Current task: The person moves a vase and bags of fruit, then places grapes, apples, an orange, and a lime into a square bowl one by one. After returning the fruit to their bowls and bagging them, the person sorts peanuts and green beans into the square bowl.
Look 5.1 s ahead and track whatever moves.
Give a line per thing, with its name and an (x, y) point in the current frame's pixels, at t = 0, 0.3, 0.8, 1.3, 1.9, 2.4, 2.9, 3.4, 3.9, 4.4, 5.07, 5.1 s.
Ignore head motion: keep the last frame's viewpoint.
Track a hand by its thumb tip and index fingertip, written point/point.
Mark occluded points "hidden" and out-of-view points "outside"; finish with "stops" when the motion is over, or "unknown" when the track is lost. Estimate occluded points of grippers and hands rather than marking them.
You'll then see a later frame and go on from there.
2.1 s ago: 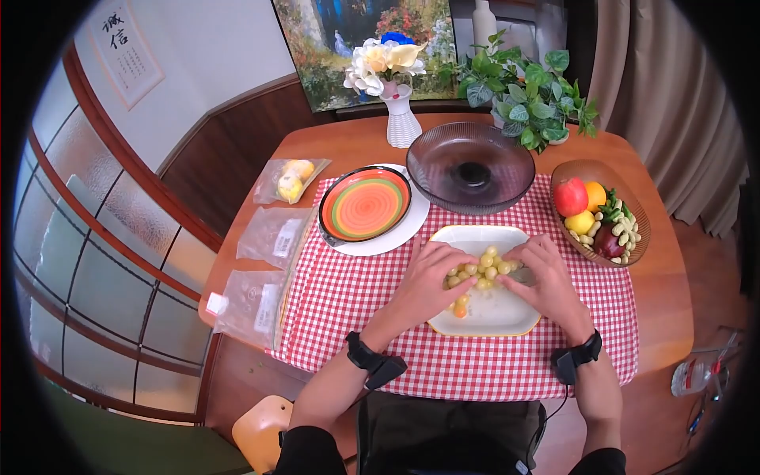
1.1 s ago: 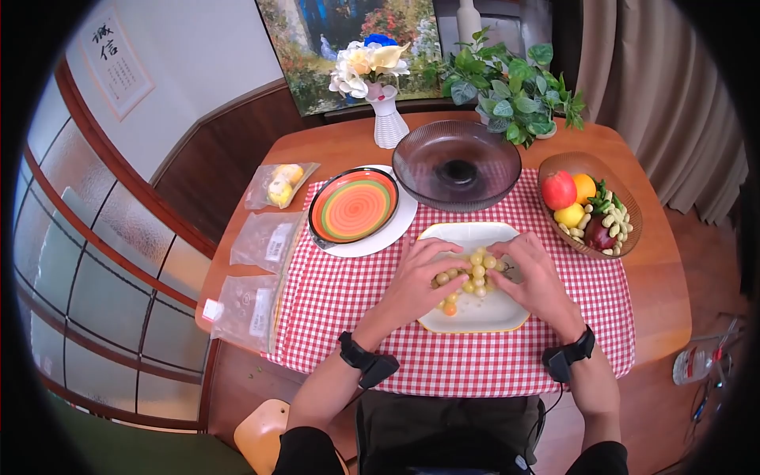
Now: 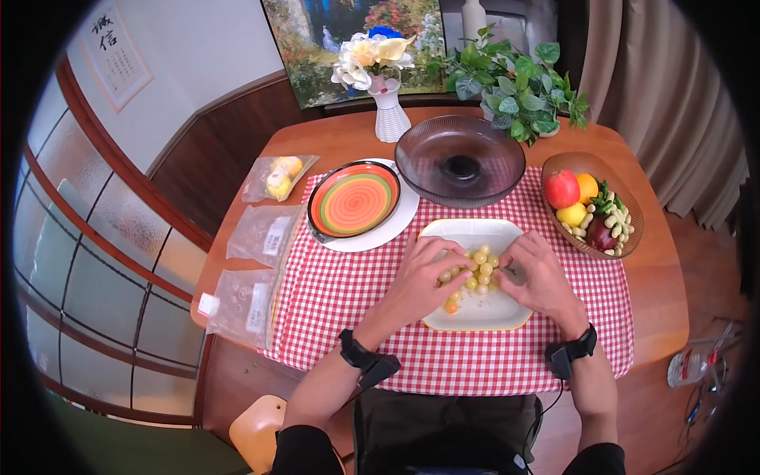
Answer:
bunch of green grapes: (475, 272) (475, 269) (473, 274) (477, 276) (496, 233) (475, 243) (470, 264) (475, 269) (475, 265) stops
left hand: (463, 278)/(468, 267) (463, 278)/(467, 267) (460, 273)/(463, 260) (461, 264)/(465, 256) (456, 262)/(459, 234) (458, 269)/(450, 237) (447, 268)/(446, 246) (458, 274)/(463, 258) (456, 277)/(456, 262) stops
right hand: (502, 276)/(509, 266) (506, 275)/(509, 264) (499, 276)/(502, 269) (506, 260)/(505, 261) (532, 196)/(518, 204) (513, 218)/(502, 225) (508, 255)/(507, 255) (506, 275)/(504, 259) (508, 269)/(509, 256) stops

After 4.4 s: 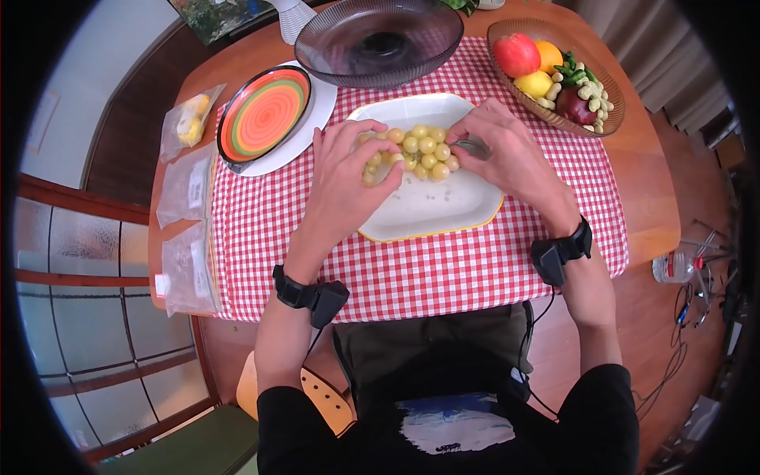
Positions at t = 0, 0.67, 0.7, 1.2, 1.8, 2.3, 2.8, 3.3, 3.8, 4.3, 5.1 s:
bunch of green grapes: (416, 152) (414, 150) (414, 149) (414, 147) (416, 146) (414, 147) (415, 147) (413, 148) (412, 152) (411, 157) (401, 132)
left hand: (394, 172)/(390, 153) (397, 173)/(386, 153) (397, 172)/(385, 153) (396, 168)/(387, 150) (396, 166)/(390, 147) (397, 170)/(401, 149) (397, 169)/(404, 149) (395, 167)/(390, 154) (394, 163)/(389, 152) (393, 161)/(391, 141) (409, 173)/(374, 109)
right hand: (459, 151)/(458, 138) (458, 152)/(458, 138) (459, 152)/(458, 138) (457, 154)/(458, 138) (459, 152)/(458, 137) (456, 153)/(456, 139) (454, 155)/(454, 141) (456, 154)/(455, 139) (451, 156)/(452, 142) (447, 154)/(444, 143) (415, 88)/(420, 83)

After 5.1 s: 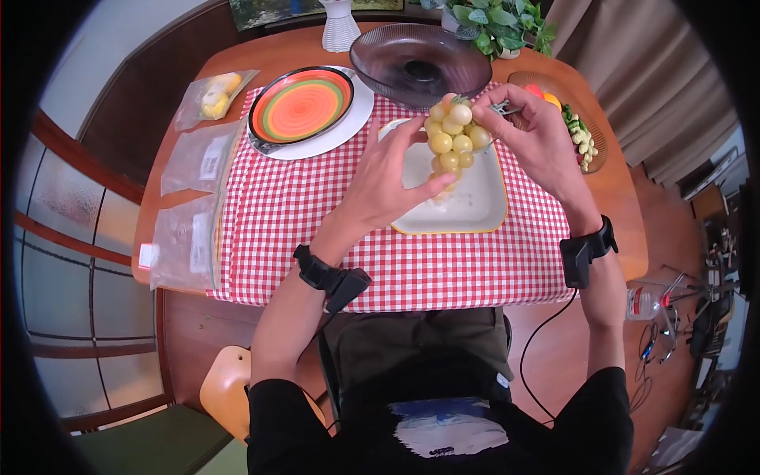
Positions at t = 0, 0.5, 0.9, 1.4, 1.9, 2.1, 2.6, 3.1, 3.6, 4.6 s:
bunch of green grapes: (452, 140) (435, 149) (437, 156) (441, 161) stops
left hand: (448, 175)/(426, 120) (423, 164)/(414, 137) (420, 168)/(417, 142) (424, 165)/(423, 146) (427, 169)/(426, 150) (427, 166)/(427, 148) (427, 164)/(422, 147) stops
right hand: (475, 110)/(472, 108) (467, 131)/(466, 134) (467, 156)/(468, 153) (473, 171)/(472, 158) (473, 168)/(473, 156) (474, 169)/(473, 156) (474, 171)/(474, 159) (478, 164)/(477, 153) stops

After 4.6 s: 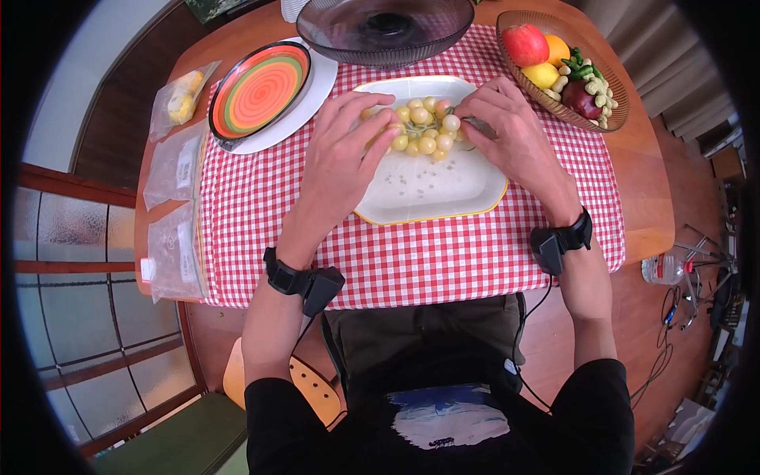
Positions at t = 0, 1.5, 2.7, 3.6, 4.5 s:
left hand: (392, 136)/(388, 119) (396, 140)/(391, 122) (384, 129)/(384, 108) (385, 129)/(383, 111) (377, 144)/(377, 111)

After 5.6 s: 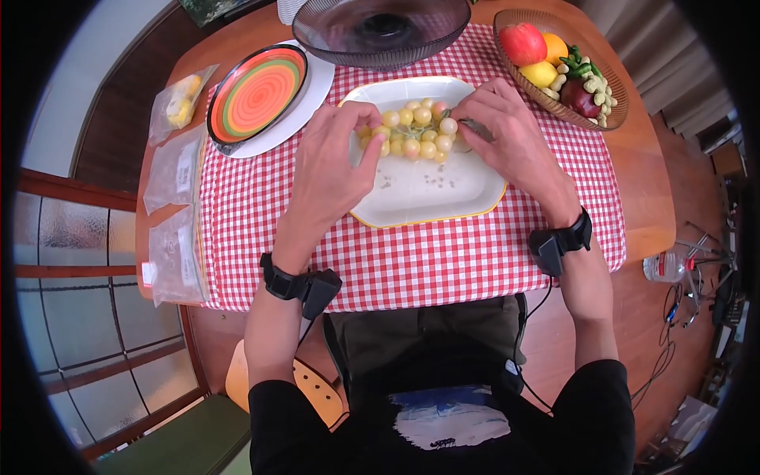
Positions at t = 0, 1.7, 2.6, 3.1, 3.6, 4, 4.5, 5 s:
left hand: (376, 139)/(369, 121) (375, 127)/(375, 108) (378, 126)/(374, 108) (398, 156)/(405, 130) (392, 143)/(397, 129) (392, 140)/(394, 122) stops

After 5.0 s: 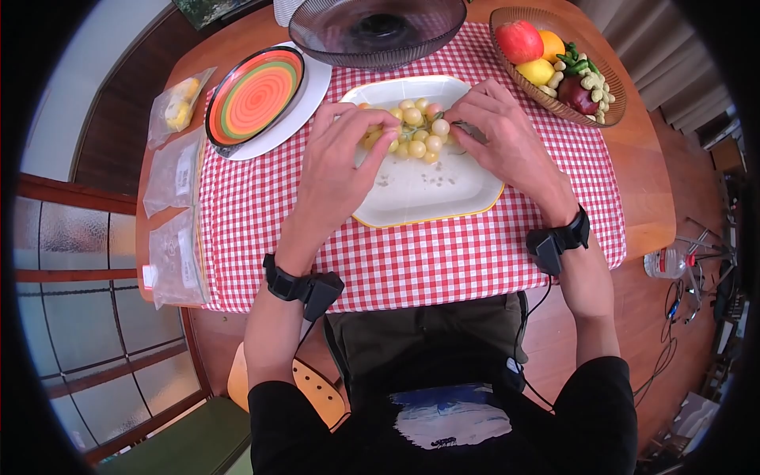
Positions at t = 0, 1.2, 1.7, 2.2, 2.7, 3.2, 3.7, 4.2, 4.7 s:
left hand: (391, 139)/(387, 124) (383, 156)/(389, 135) (383, 150)/(386, 138) (382, 147)/(385, 131) (385, 146)/(391, 132) (383, 147)/(393, 128) (385, 140)/(394, 123) stops

